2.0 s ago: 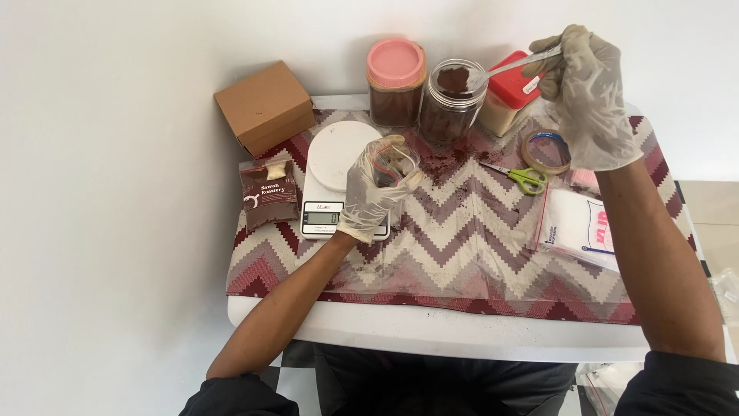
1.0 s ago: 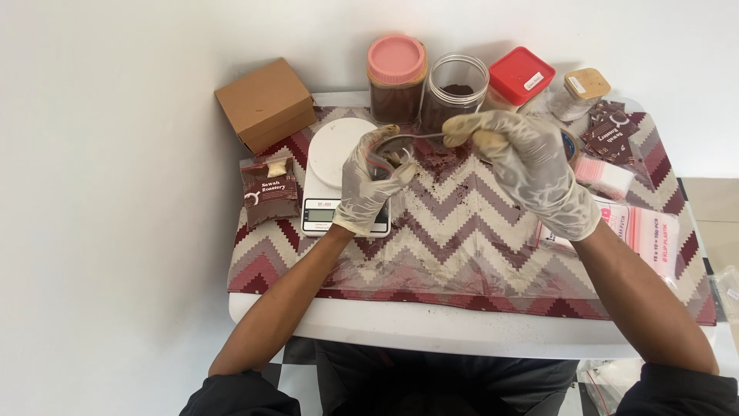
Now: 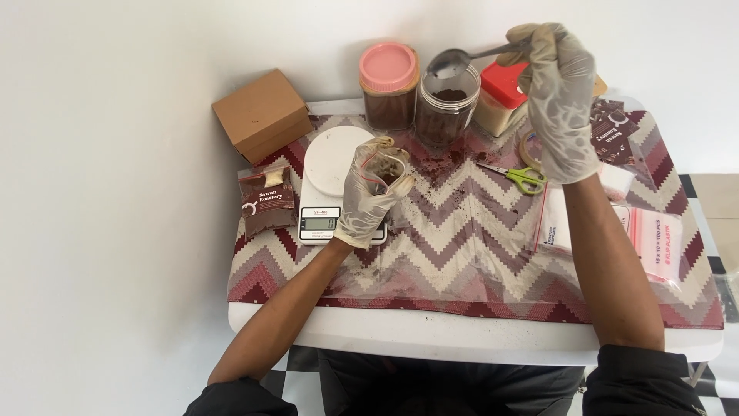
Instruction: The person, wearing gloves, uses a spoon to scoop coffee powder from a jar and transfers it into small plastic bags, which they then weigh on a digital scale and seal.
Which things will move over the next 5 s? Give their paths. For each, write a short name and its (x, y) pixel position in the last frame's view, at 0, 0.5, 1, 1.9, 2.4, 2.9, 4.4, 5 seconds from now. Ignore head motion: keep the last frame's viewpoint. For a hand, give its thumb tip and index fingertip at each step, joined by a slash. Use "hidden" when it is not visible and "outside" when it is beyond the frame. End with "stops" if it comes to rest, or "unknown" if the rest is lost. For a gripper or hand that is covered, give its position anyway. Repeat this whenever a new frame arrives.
metal spoon: (483, 54) (474, 89) (476, 85) (486, 76) (478, 77) (452, 99) (441, 127) (414, 158)
right hand: (537, 25)/(512, 36) (485, 58)/(472, 83) (507, 47)/(492, 67) (527, 53)/(520, 59) (540, 44)/(512, 59) (499, 53)/(480, 75) (487, 56)/(458, 96) (430, 146)/(415, 144)

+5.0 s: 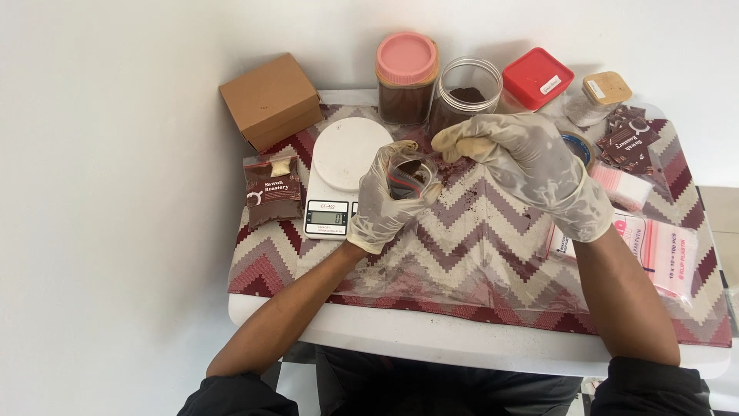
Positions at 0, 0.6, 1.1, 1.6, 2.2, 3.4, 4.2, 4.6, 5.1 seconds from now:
metal spoon: (439, 158) (516, 56) (500, 67) (489, 91) (501, 76) (492, 88) (456, 126) (431, 161) (521, 52)
left hand: (438, 186)/(415, 148) (409, 168)/(400, 136) (381, 191)/(404, 139) (394, 192)/(404, 140) (424, 181)/(410, 139) (434, 185)/(419, 151) (434, 185)/(417, 162) (434, 190)/(415, 149) (426, 178)/(412, 146)
right hand: (458, 146)/(440, 143) (599, 13)/(555, 31) (540, 40)/(522, 50) (511, 60)/(498, 75) (553, 63)/(555, 76) (560, 39)/(524, 64) (512, 62)/(476, 98) (486, 99)/(491, 101) (601, 12)/(554, 29)

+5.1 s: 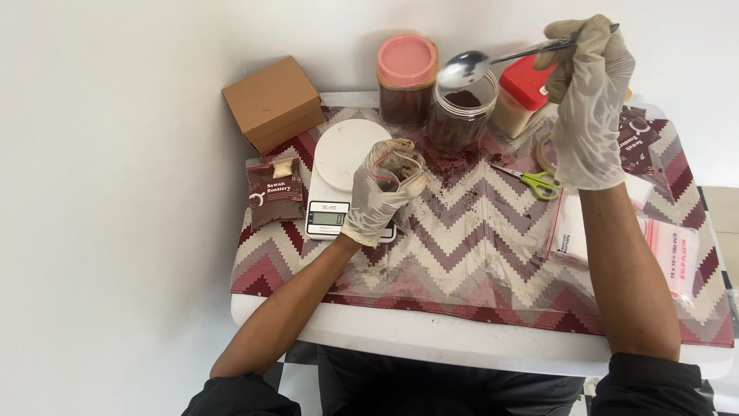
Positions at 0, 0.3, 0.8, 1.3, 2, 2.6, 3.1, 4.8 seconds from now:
metal spoon: (520, 54) (491, 90) (493, 91) (501, 82) (506, 80) (503, 80) (472, 107) (500, 70)
left hand: (427, 179)/(412, 147) (425, 181)/(414, 150) (426, 181)/(412, 148) (426, 182)/(411, 148) (423, 181)/(415, 150) (425, 185)/(415, 151) (429, 184)/(415, 153) (385, 164)/(409, 153)
right hand: (598, 15)/(552, 31) (515, 63)/(502, 74) (530, 51)/(505, 74) (541, 60)/(542, 59) (562, 52)/(549, 63) (569, 44)/(534, 60) (532, 57)/(502, 79) (571, 34)/(537, 46)

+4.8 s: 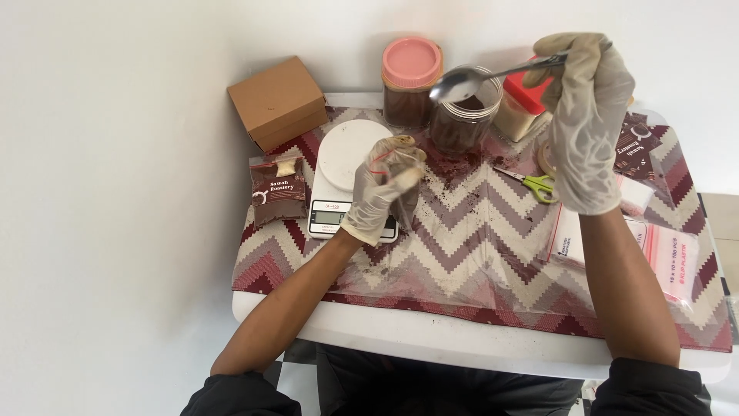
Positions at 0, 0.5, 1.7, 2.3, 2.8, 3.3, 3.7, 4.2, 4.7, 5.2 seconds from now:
metal spoon: (506, 73) (494, 97) (507, 75) stops
small clear zip bag of coffee powder: (400, 185) (396, 187) (417, 198) (454, 200) (459, 196) (359, 143) (358, 148) (359, 148) (368, 141) (455, 217)
left hand: (389, 165)/(413, 154) (395, 165)/(403, 141) (440, 210)/(420, 150) (440, 191)/(438, 181) (435, 182)/(436, 172) (335, 106)/(329, 108) (324, 110)/(310, 111) (324, 116)/(311, 117) (345, 114)/(333, 97) (440, 184)/(435, 168)
right hand: (577, 39)/(542, 49) (519, 67)/(507, 84) (423, 230)/(425, 225) (477, 199)/(460, 194) (498, 189)/(477, 170) (438, 238)/(439, 206) (443, 232)/(442, 203) (446, 243)/(443, 206) (445, 234)/(448, 194) (426, 251)/(430, 199)

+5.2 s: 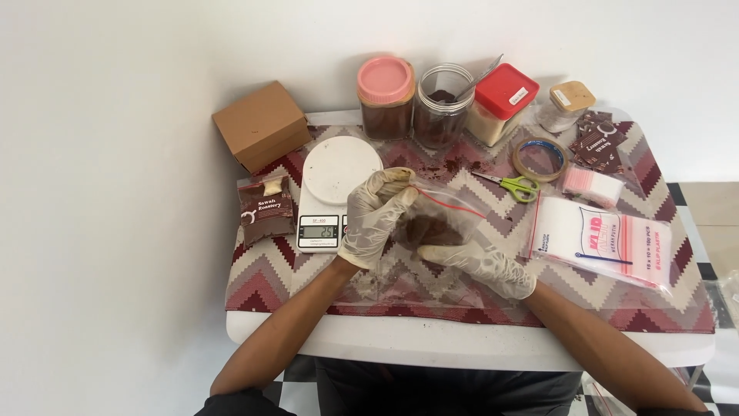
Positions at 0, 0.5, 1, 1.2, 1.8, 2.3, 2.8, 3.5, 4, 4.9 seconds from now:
metal spoon: (471, 84) (471, 84) (471, 84) (471, 86) (464, 92) (473, 89) (484, 79) (487, 79) (494, 92) (493, 119)
small clear zip bag of coffee powder: (435, 221) (417, 214) (412, 208) stops
left hand: (416, 191)/(412, 176) (447, 225)/(429, 191) (431, 221)/(406, 166) (434, 219)/(410, 169) (434, 219)/(413, 173) (435, 219)/(416, 172) (441, 218)/(413, 170) (435, 212)/(424, 179) (434, 211)/(428, 182) (438, 209)/(422, 171)
right hand: (408, 256)/(410, 205) (410, 258)/(407, 221) (506, 74)/(497, 93) (467, 81)/(469, 82) (481, 73)/(476, 90) (493, 62)/(476, 82) (527, 60)/(505, 72) (538, 54)/(516, 65) (546, 65)/(519, 75) (546, 88)/(525, 102)

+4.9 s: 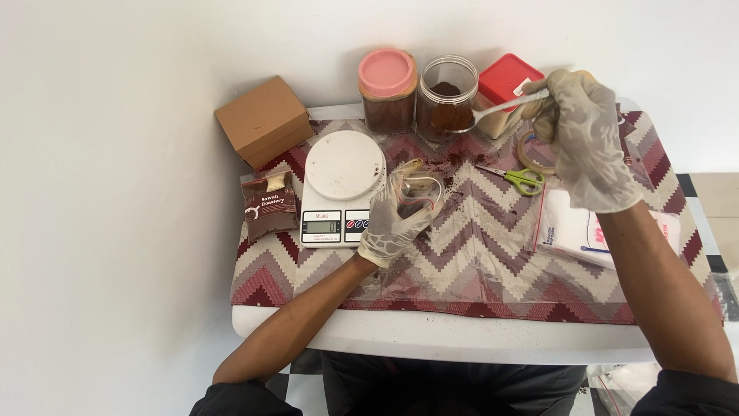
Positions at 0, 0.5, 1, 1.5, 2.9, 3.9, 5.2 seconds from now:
metal spoon: (494, 110) (481, 154) (478, 160) (447, 195) (467, 83) (495, 70) (478, 156)
left hand: (439, 203)/(423, 164) (438, 201)/(427, 165) (439, 203)/(422, 162) (435, 202)/(422, 162) (438, 205)/(419, 160) (439, 203)/(422, 159) (442, 208)/(405, 148)
right hand: (549, 78)/(527, 92) (530, 111)/(507, 132) (533, 118)/(508, 137) (510, 213)/(463, 194) (484, 53)/(473, 76) (554, 47)/(532, 56) (539, 110)/(504, 136)

